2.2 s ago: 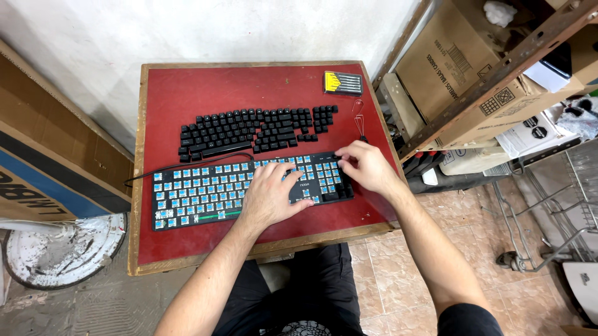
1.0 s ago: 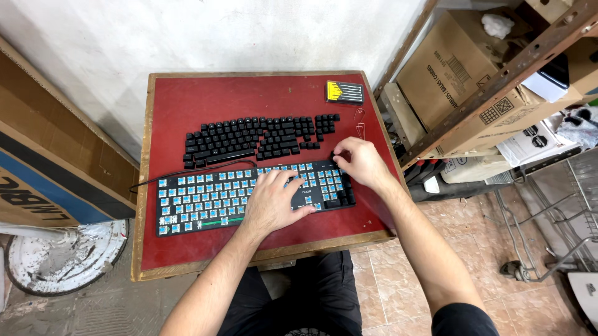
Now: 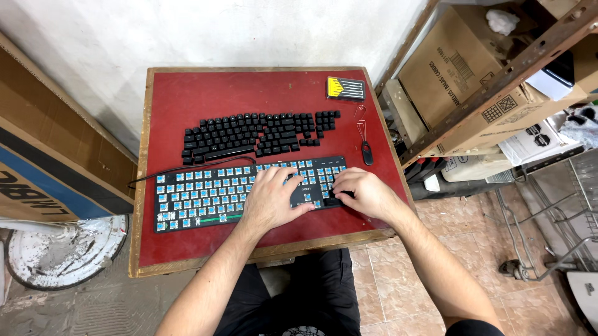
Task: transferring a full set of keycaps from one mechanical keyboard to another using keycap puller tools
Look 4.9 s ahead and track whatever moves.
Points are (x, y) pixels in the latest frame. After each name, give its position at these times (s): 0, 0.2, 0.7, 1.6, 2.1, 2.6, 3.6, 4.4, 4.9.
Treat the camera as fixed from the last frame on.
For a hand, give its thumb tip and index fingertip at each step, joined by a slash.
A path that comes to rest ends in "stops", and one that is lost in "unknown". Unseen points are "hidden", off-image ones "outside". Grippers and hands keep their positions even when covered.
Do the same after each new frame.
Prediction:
black keycap: (320, 134) (320, 134) (320, 134) (321, 135) (322, 156) (324, 179) (326, 196) stops
black keycap: (320, 128) (320, 128) (320, 128) (320, 128) (320, 128) (320, 128) (320, 128) (320, 128) (320, 141)
left hand: (313, 206)/(302, 179) (312, 206)/(302, 180) (313, 207)/(303, 180) (317, 130)/(315, 132) (327, 150)/(328, 146) (328, 183)/(327, 180) (320, 195)/(321, 198) (321, 155)/(321, 154) (321, 131)/(319, 135)
right hand: (337, 196)/(334, 194) (342, 196)/(337, 195) (343, 167)/(337, 163) (353, 146)/(349, 148) stops

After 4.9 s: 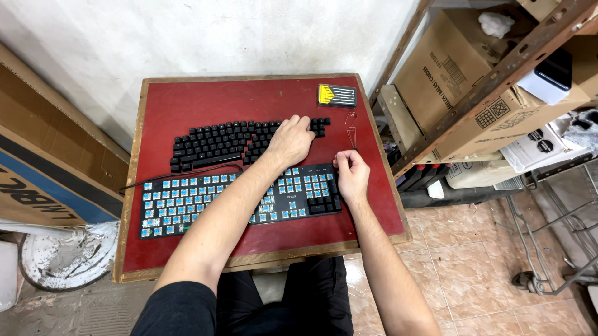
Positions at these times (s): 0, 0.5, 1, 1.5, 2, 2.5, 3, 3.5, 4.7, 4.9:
black keycap: (308, 149) (308, 162) (307, 176) (309, 195) (311, 195) (311, 195) (311, 195) (311, 195) hidden hidden
black keycap: (315, 135) (315, 135) (315, 135) (315, 135) (315, 135) (315, 135) (318, 136) hidden (319, 194) (318, 194)
left hand: (308, 137)/(307, 140) (315, 155)/(315, 151) (312, 180)/(311, 176) (307, 198)/(308, 197) (299, 195)/(305, 197) (311, 163)/(312, 159) (315, 141)/(315, 137) (321, 152)/(318, 150) (312, 197)/(317, 196) (310, 197)/(318, 195)

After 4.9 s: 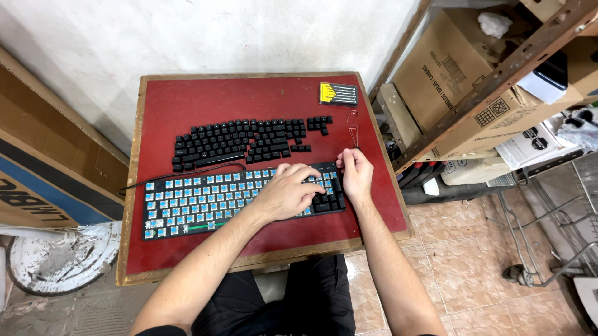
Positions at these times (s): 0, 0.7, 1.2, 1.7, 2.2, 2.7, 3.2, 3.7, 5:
black keycap: (324, 132) (324, 132) (325, 133) (330, 148) (331, 187) stops
black keycap: (323, 125) (323, 125) (323, 125) (323, 125) (323, 125) (323, 125) (323, 125) (323, 125) (331, 153)
right hand: (348, 150)/(338, 158) (332, 142)/(330, 135) (332, 142)/(327, 134) (332, 152)/(331, 147) (334, 190)/(332, 186) (337, 191)/(334, 191) (343, 189)/(334, 190) (332, 145)/(328, 136) (333, 155)/(334, 149)

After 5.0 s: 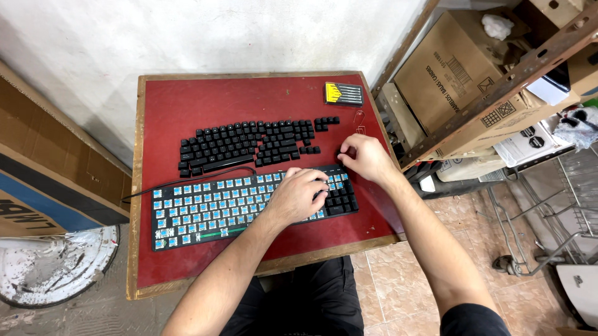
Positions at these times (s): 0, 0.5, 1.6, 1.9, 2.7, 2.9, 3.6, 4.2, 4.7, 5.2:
black keycap: (341, 155) (342, 184) stops
black keycap: (325, 127) (325, 127) (325, 127) (326, 127) (334, 166) (334, 184) stops
black keycap: (319, 128) (319, 128) (319, 128) (319, 128) (319, 128) (319, 128) (319, 128) (319, 128) (327, 144) (329, 182)
left hand: (325, 194)/(326, 190) (326, 194)/(327, 189) (325, 194)/(327, 190) (326, 194)/(327, 190) (325, 193)/(326, 190) (324, 190)/(322, 189) (323, 191)/(322, 190) (323, 191)/(321, 191) (323, 191)/(321, 192) (310, 179)/(319, 173)
right hand: (342, 157)/(343, 151) (345, 187)/(343, 184) (335, 151)/(330, 139) (330, 145)/(327, 129) (337, 168)/(335, 161) (338, 186)/(336, 181) (345, 186)/(338, 186) (334, 157)/(329, 146) (330, 149)/(326, 139) (331, 184)/(330, 178)

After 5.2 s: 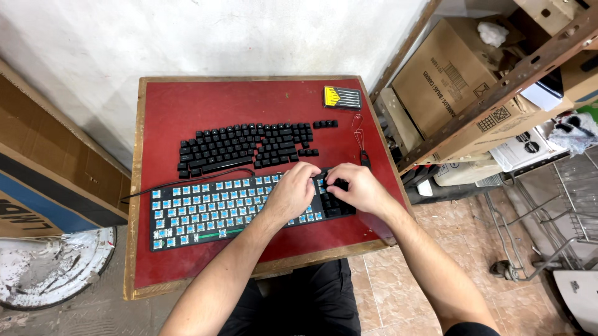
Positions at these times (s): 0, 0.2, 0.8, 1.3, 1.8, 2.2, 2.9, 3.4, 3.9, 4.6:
black keycap: (335, 123) (335, 123) (335, 123) (335, 123) (335, 122) (340, 139) (346, 175) stops
left hand: (309, 181)/(318, 175) (309, 181)/(318, 174) (311, 182)/(319, 177) (315, 186)/(319, 182) (315, 187)/(318, 184) (315, 187)/(319, 184) (316, 187)/(320, 184) (317, 187)/(319, 184) (315, 189)/(319, 185) (327, 130)/(328, 127)
right hand: (330, 186)/(329, 180) (328, 192)/(326, 189) (336, 189)/(327, 190) (341, 165)/(335, 158) (337, 138)/(339, 120) (340, 143)/(342, 139) (349, 180)/(346, 174) (353, 176)/(345, 177) (347, 143)/(341, 144) (358, 136)/(347, 150)

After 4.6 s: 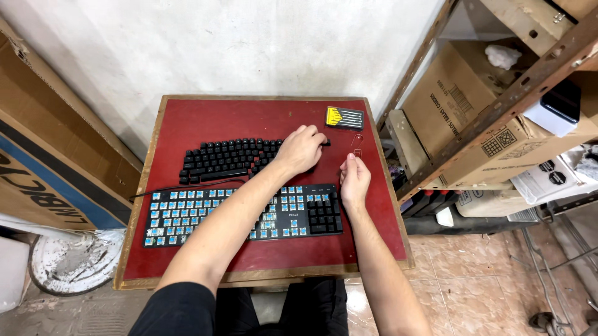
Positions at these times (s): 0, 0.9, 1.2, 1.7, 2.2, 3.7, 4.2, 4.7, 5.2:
black keycap: (326, 142) (324, 169) (327, 194) stops
black keycap: (322, 142) (322, 142) (322, 142) (322, 142) (322, 142) (326, 158) (319, 193) stops
left hand: (320, 148)/(321, 144) (327, 176)/(326, 172) (326, 196)/(327, 194) (326, 197)/(327, 198) (324, 191)/(327, 195) (327, 162)/(326, 158) (320, 196)/(321, 194) stops

